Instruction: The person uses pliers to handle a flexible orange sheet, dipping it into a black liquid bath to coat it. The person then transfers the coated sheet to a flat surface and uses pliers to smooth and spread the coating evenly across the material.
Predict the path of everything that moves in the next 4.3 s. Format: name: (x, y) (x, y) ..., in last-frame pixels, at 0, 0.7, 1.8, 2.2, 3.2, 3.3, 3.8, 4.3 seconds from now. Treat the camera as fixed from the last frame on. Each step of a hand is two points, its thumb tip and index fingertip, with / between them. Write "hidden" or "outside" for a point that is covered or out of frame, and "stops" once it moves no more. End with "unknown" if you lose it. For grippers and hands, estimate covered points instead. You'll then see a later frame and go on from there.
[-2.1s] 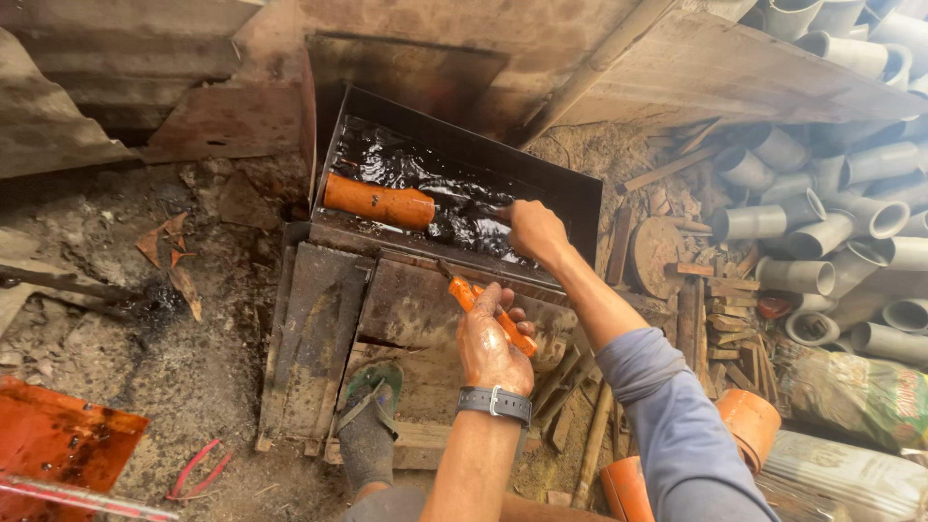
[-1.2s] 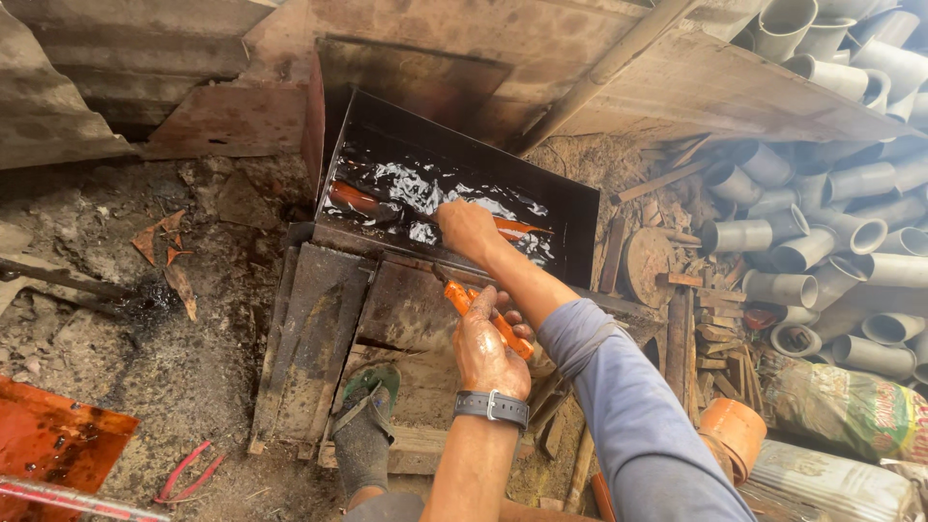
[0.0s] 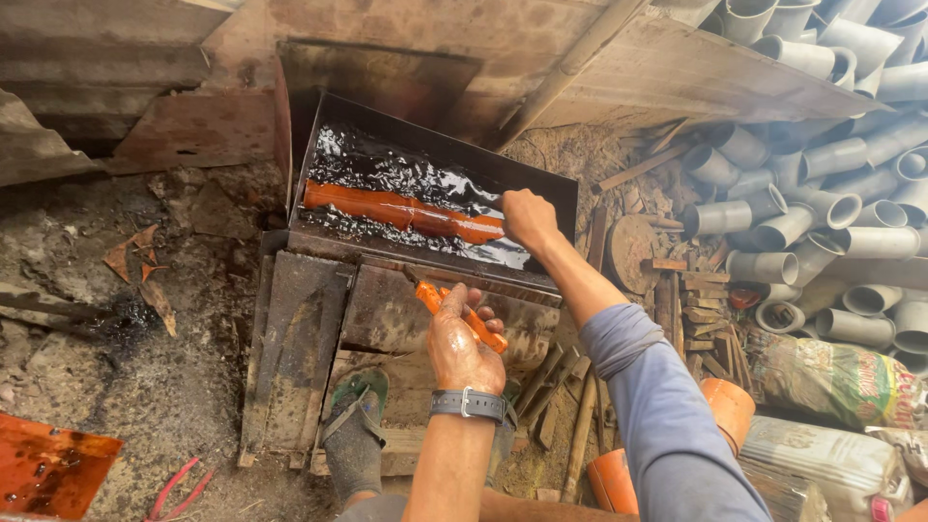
flexible orange plastic sheet: (406, 212) (413, 212) (369, 197) stops
orange-handled pliers: (447, 304) (453, 306) (514, 238) (506, 236) (450, 293) (445, 296) (440, 291) (436, 293)
black metal flat-jawed tongs: (493, 204) (530, 232) hidden hidden (480, 210) (461, 210) (478, 218) (464, 204)
left hand: (457, 289)/(462, 292) (463, 290)/(466, 290) (496, 273)/(490, 273) (500, 275)/(495, 269) (478, 284)/(483, 303) (474, 281)/(480, 299) (467, 280)/(473, 296) (463, 279)/(470, 297)
right hand: (512, 216)/(503, 213) (552, 253)/(554, 254) (534, 242)/(544, 239) (542, 243)/(535, 230) (497, 213)/(488, 211) (482, 221)/(466, 210) (482, 232)/(474, 234) (488, 221)/(479, 223)

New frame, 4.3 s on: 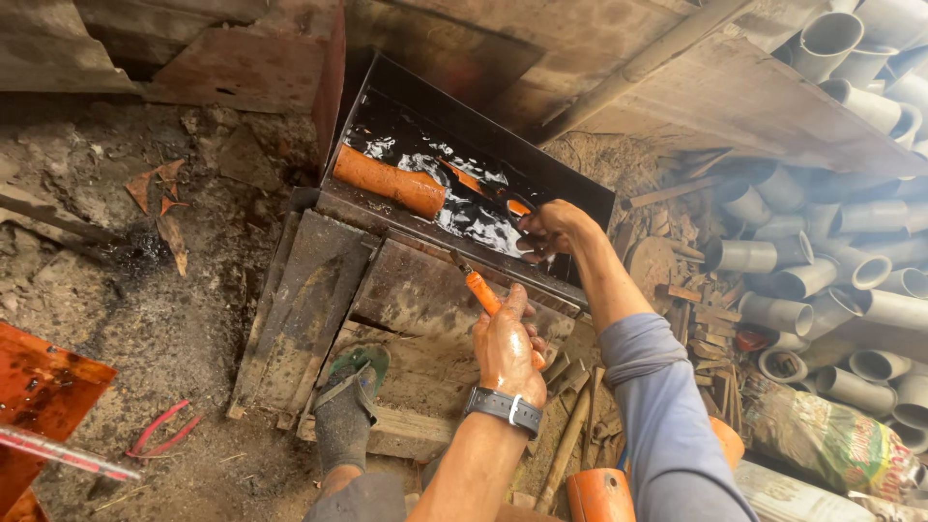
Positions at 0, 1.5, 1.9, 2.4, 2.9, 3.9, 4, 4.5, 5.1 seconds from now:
flexible orange plastic sheet: (431, 186) (424, 187) (422, 186) (456, 181) (433, 184) (470, 176) (472, 179) (427, 190) (527, 227)
orange-handled pliers: (486, 296) (477, 289) (469, 291) (468, 291) (463, 289) (470, 282) (468, 282) (464, 283) (488, 281)
black metal flat-jawed tongs: (513, 204) (512, 217) (524, 207) (542, 231) (515, 208) (555, 222) (550, 220) (505, 208) (562, 262)
left hand: (516, 286)/(520, 306) (505, 280)/(507, 293) (498, 280)/(500, 301) (496, 279)/(499, 301) (490, 276)/(495, 298) (501, 277)/(501, 288) (501, 278)/(500, 285) (495, 277)/(497, 278) (513, 284)/(507, 281)
right hand: (534, 227)/(524, 226) (508, 205)/(506, 211) (533, 213)/(526, 222) (557, 248)/(551, 259) (518, 215)/(514, 225) (560, 229)/(560, 246) (555, 227)/(555, 244) (505, 214)/(504, 225) (564, 280)/(562, 297)

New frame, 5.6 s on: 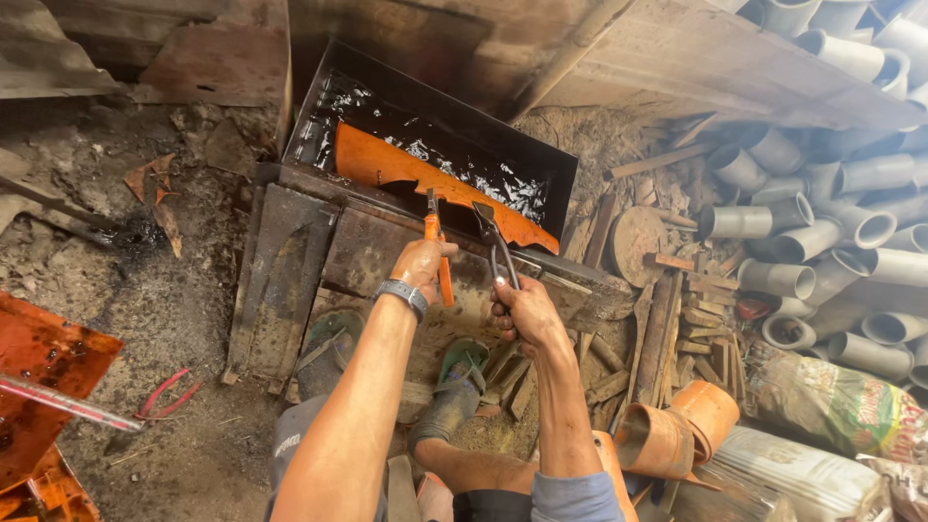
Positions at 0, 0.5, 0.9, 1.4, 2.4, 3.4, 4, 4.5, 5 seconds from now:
flexible orange plastic sheet: (439, 183) (454, 189) (454, 197) (445, 194) (490, 196) (434, 156) (413, 142) (412, 135) (406, 122)
orange-handled pliers: (434, 235) (433, 239) (428, 233) (434, 225) (418, 225) (387, 163) (402, 152) (404, 147) (404, 141)
black metal flat-jawed tongs: (499, 252) (503, 253) (507, 271) (504, 267) (547, 258) (528, 253) (528, 250) (528, 242) (525, 237)
left hand: (452, 243)/(451, 240) (450, 254)/(444, 250) (444, 238)/(444, 243) (455, 236)/(449, 240) (436, 237)/(435, 228) (417, 185)/(410, 190) (428, 181)/(420, 187) (432, 176)/(424, 187) (433, 171)/(425, 180)
right hand: (498, 279)/(497, 294) (500, 280)/(501, 295) (506, 297)/(502, 313) (500, 278)/(485, 286) (540, 286)/(534, 292) (523, 285)/(516, 292) (520, 287)/(513, 280) (518, 282)/(511, 277) (516, 280)/(509, 275)

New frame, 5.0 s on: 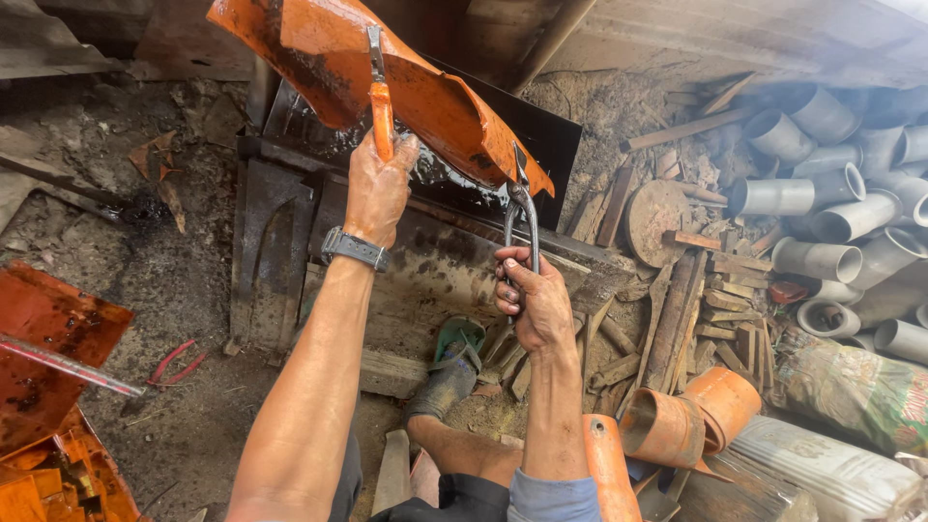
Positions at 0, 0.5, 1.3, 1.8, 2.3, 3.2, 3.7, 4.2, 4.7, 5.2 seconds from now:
flexible orange plastic sheet: (384, 84) (384, 84) (383, 89) (384, 110) outside outside outside outside outside outside
orange-handled pliers: (381, 106) (381, 105) (378, 100) (334, 98) outside outside outside outside outside outside
black metal flat-jawed tongs: (521, 215) (522, 219) (528, 209) (554, 180) (315, 384) outside outside outside outside outside
left hand: (415, 140)/(406, 150) (414, 138)/(406, 150) (419, 139)/(413, 146) (379, 123)/(383, 136) outside outside outside outside outside outside
right hand: (509, 262)/(502, 256) (508, 263)/(502, 257) (518, 265)/(512, 259) (532, 241)/(523, 231) unknown

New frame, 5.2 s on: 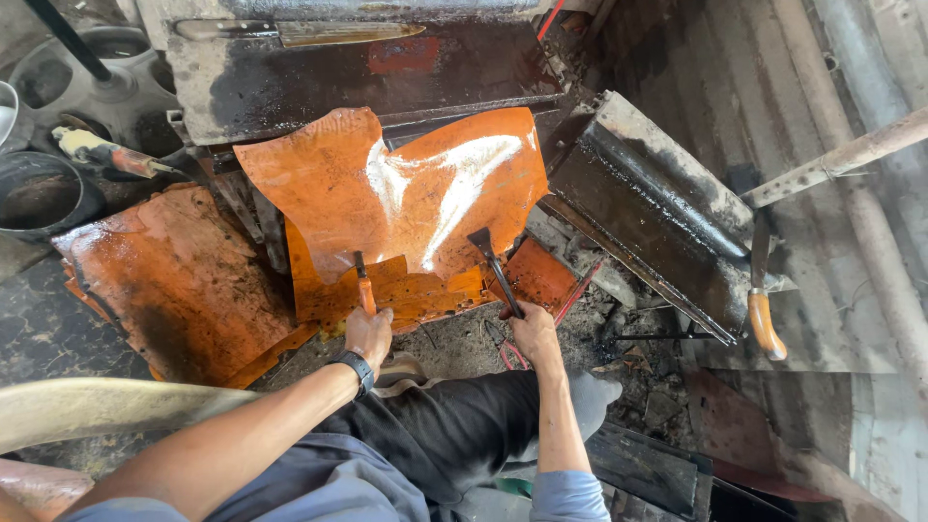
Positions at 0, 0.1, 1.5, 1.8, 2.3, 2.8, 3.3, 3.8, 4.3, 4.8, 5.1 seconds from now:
flexible orange plastic sheet: (392, 188) (391, 188) (412, 197) (401, 193) (392, 203) (424, 193) (407, 190) (410, 191) (412, 183) stops
orange-handled pliers: (365, 294) (365, 294) (386, 313) (374, 319) (372, 326) (412, 309) (407, 311) (410, 310) (415, 314) (356, 326) (322, 297)
black metal flat-jawed tongs: (497, 273) (497, 272) (523, 263) (510, 253) (508, 236) (542, 274) (467, 329) (469, 331) (453, 284) (459, 275) (460, 272)
left hand: (389, 310)/(384, 319) (388, 311)/(383, 319) (411, 326)/(405, 340) (403, 333)/(396, 342) (405, 336)/(398, 348) (442, 321)/(435, 328) (435, 318)/(429, 325) (438, 316)/(432, 323) (429, 335)/(429, 335) (363, 370)/(365, 354) (334, 332)/(333, 316)
right hand: (513, 319)/(506, 313) (513, 320)/(505, 313) (546, 315)/(538, 304) (537, 302)/(530, 293) (536, 280)/(531, 274) (547, 313)/(542, 308) (485, 380)/(484, 367) (477, 388)/(475, 380) (457, 330)/(458, 327) (469, 321)/(469, 320) (471, 320)/(471, 320)

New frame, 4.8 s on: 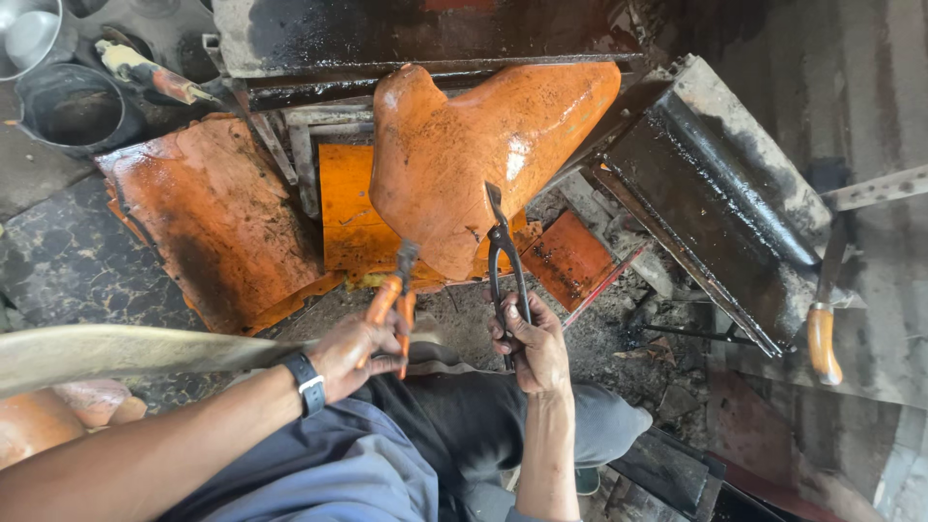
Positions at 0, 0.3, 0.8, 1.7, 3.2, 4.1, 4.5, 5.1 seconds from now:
flexible orange plastic sheet: (471, 157) (473, 161) (450, 163) (454, 167) (460, 165) (462, 165) (451, 161) (440, 160)
orange-handled pliers: (394, 300) (363, 268) (334, 252) (320, 258) (381, 155) (378, 150) (374, 148) (258, 122)
black metal flat-jawed tongs: (505, 258) (506, 255) (494, 262) (486, 270) (479, 259) (477, 265) (468, 260) (468, 257)
left hand: (398, 344)/(402, 329) (371, 305)/(372, 289) (353, 294)/(354, 290) (337, 294)/(337, 298) (364, 185)/(363, 161) (369, 187)/(357, 181) (370, 190)/(362, 189) (249, 167)/(264, 159)
right hand: (511, 306)/(510, 305) (513, 305)/(513, 306) (499, 309)/(499, 307) (486, 306)/(486, 308) (479, 299)/(476, 297) (482, 299)/(480, 295) (471, 296)/(467, 291) (472, 291)/(468, 289)

